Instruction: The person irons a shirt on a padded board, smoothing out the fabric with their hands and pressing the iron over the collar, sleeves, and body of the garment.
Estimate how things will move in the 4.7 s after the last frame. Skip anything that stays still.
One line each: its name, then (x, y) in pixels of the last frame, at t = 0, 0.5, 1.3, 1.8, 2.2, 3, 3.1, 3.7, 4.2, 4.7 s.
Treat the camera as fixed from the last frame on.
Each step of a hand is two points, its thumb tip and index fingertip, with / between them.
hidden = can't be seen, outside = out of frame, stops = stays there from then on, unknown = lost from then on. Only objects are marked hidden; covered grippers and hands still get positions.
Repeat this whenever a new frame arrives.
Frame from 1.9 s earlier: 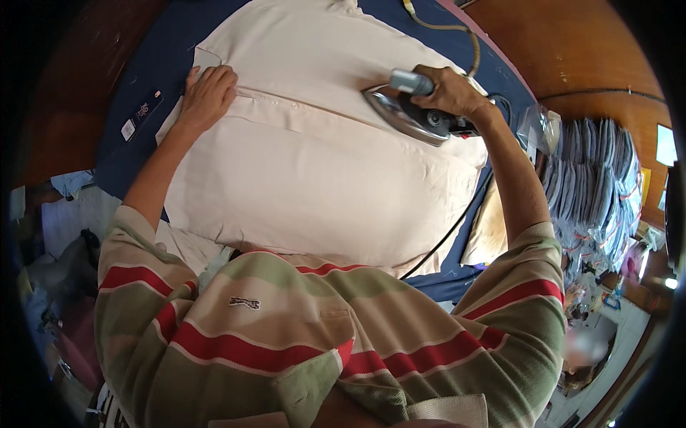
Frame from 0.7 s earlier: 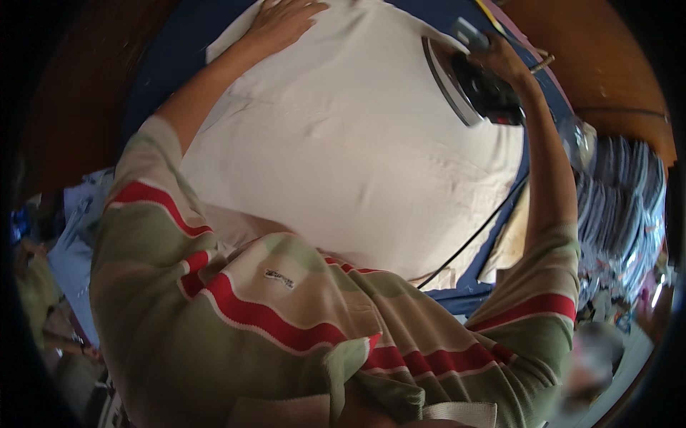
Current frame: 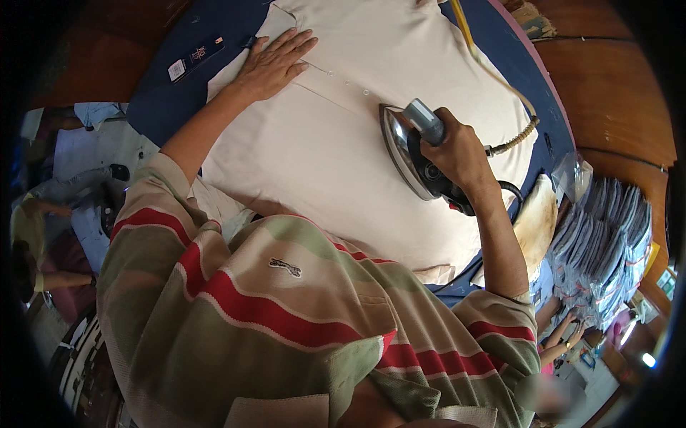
black and silver steam iron: (421, 158) (413, 139) (331, 34) (330, 39) (310, 52) (358, 51) (380, 87) (337, 126) (326, 123) (318, 124)
cream buttoned shirt: (348, 128) (342, 127) (362, 126) (355, 123) (352, 124) (347, 138) (346, 139) (358, 178) (348, 184) (325, 181)
left hand: (301, 64)/(312, 40) (304, 72)/(309, 38) (413, 138)/(409, 138) (412, 145)/(409, 144) (413, 153)/(413, 150) (255, 87)/(255, 74) (255, 84)/(257, 72) (276, 64)/(279, 56) stops
right hand: (424, 138)/(433, 120) (417, 107)/(429, 94) (307, 26)/outside (332, 31)/(310, 11) (312, 47)/(284, 34) (343, 36)/(349, 7) (367, 68)/(378, 40) (317, 88)/(344, 81) (309, 85)/(341, 79) (308, 78)/(341, 79)

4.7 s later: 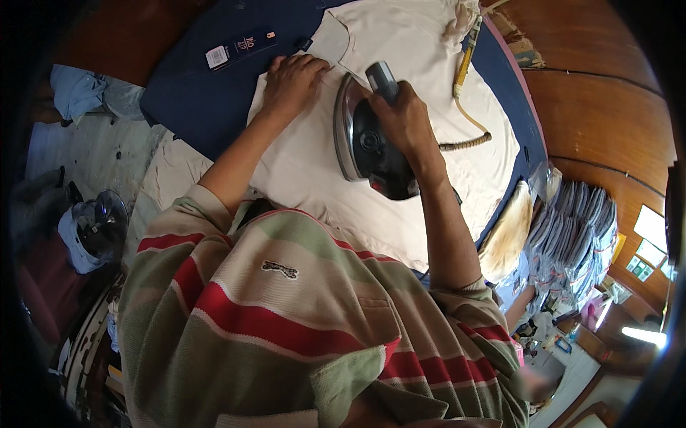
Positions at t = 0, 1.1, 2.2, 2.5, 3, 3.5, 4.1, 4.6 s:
black and silver steam iron: (373, 137) (359, 141) (384, 98) (383, 76) (367, 50) (370, 63) (323, 91) (394, 176)
cream buttoned shirt: (359, 187) (370, 194) (371, 175) (367, 155) (365, 147) (370, 150) (372, 168) (378, 133)
left hand: (319, 73)/(325, 66) (273, 83)/(265, 78) (335, 9)/(331, 6) (327, 3)/outside (259, 77)/(253, 77) (263, 82)/(257, 83) (258, 82)/(255, 81) (309, 112)/(311, 84)
right hand: (375, 95)/(393, 99) (358, 113)/(369, 99) (384, 57)/(399, 57) (382, 33)/(398, 33) (350, 13)/(360, 2) (360, 37)/(375, 27) (307, 71)/(323, 53) (397, 175)/(407, 159)

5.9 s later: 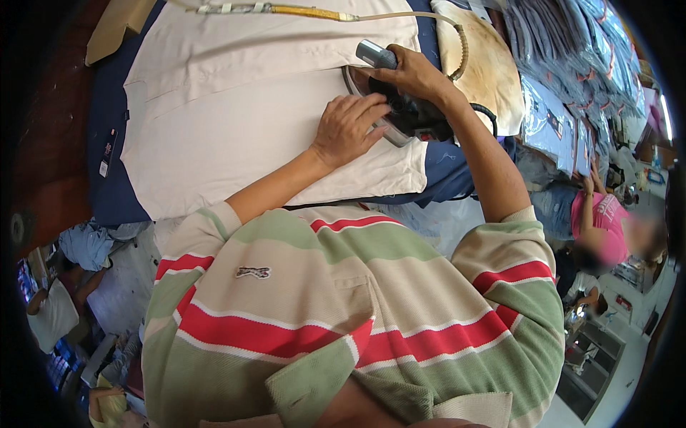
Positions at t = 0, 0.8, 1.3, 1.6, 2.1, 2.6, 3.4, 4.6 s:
black and silver steam iron: (399, 102) (365, 49) (333, 58) (310, 55) (261, 62) (427, 83) (415, 68) (395, 121)
left hand: (385, 130)/(386, 113) (210, 73)/(207, 56) (159, 88)/(145, 83) (160, 93)/(152, 85) (153, 103)/(147, 86) (167, 95)/(161, 79) (166, 97)/(158, 78) (310, 60)/(318, 43)
right hand: (374, 75)/(385, 61) (347, 29)/(344, 15) (325, 42)/(314, 28) (299, 45)/(290, 33) (222, 63)/(239, 41) (425, 47)/(436, 46) (407, 35)/(412, 34) (386, 102)/(390, 83)

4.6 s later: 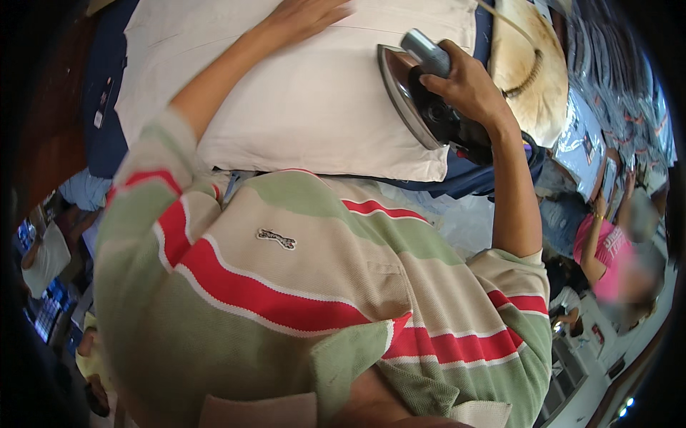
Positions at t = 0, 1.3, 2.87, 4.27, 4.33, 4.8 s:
black and silver steam iron: (429, 102) (444, 123) (545, 87) (539, 80) (540, 80) (530, 65)
cream buttoned shirt: (295, 80) (295, 80) (299, 46) (277, 49) (272, 52) (257, 45)
left hand: (341, 12)/outside (211, 126)/(200, 104) outside (213, 140)/(211, 118) (213, 141)/(210, 120) (159, 147)/(142, 147)
right hand: (424, 79)/(432, 58) (451, 90)/(466, 73) outside (545, 75)/(567, 69) (560, 77)/(584, 75) (535, 52)/(538, 29)

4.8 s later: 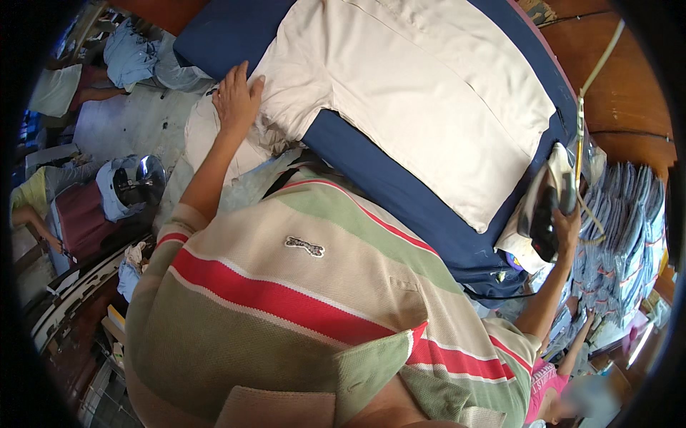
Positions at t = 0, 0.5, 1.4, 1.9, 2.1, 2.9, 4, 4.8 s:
black and silver steam iron: (549, 214) (385, 98) (358, 74) (405, 128) (406, 125) (499, 214) (417, 95) (344, 30)
cream buttoned shirt: (407, 86) (403, 48) (414, 91) (406, 66) (406, 66) (406, 66) (381, 63) (373, 70)
left hand: (265, 82)/(251, 67) (252, 75)/(245, 74) (311, 118)/(314, 114) (359, 65)/(351, 40) (369, 71)/(359, 43) (377, 104)/(377, 75) (299, 21)/(286, 13) (269, 90)/(284, 100)
right hand: (558, 206)/(568, 192) (390, 85)/(397, 61) (352, 51)/(367, 34) (408, 110)/(420, 87) (414, 115)/(424, 89) (516, 209)/(523, 203) (424, 82)/(432, 62) (330, 9)/outside

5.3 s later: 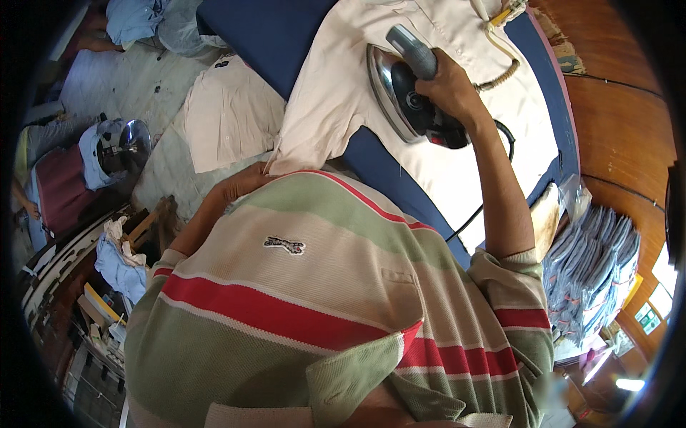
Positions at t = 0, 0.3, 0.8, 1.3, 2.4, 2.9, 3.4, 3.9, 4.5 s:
black and silver steam iron: (411, 96) (410, 132) (403, 94) (419, 118) (489, 245) (491, 166) (396, 67) (454, 192) (532, 236)
cream buttoned shirt: (434, 134) (407, 60) (451, 99) (456, 84) (449, 122) (430, 91) (430, 76) (428, 78) (481, 136)
left hand: (284, 169)/(289, 166) (233, 131)/(264, 129) (257, 123)/(246, 97) (303, 51)/(293, 40) (375, 146)/(389, 130) (328, 21)/(308, 10) (328, 3)/(320, 4) (323, 23)/(311, 20) (369, 150)/(366, 154)
right hand: (420, 82)/(423, 57) (421, 123)/(425, 97) (406, 75)/(420, 56) (421, 102)/(433, 83) (507, 244)/(512, 241) (496, 158)/(504, 139) (398, 58)/(405, 35) (469, 196)/(474, 168) (546, 235)/(555, 227)

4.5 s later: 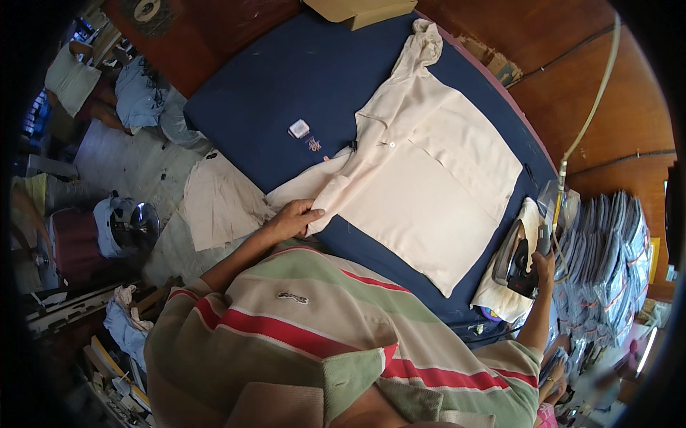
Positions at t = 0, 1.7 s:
black and silver steam iron: (523, 260) (523, 243)
cream buttoned shirt: (423, 177) (438, 196)
left hand: (322, 214)/(322, 219) (406, 7)/(416, 15)
right hand: (535, 252)/(544, 241) (468, 217)/(483, 194)

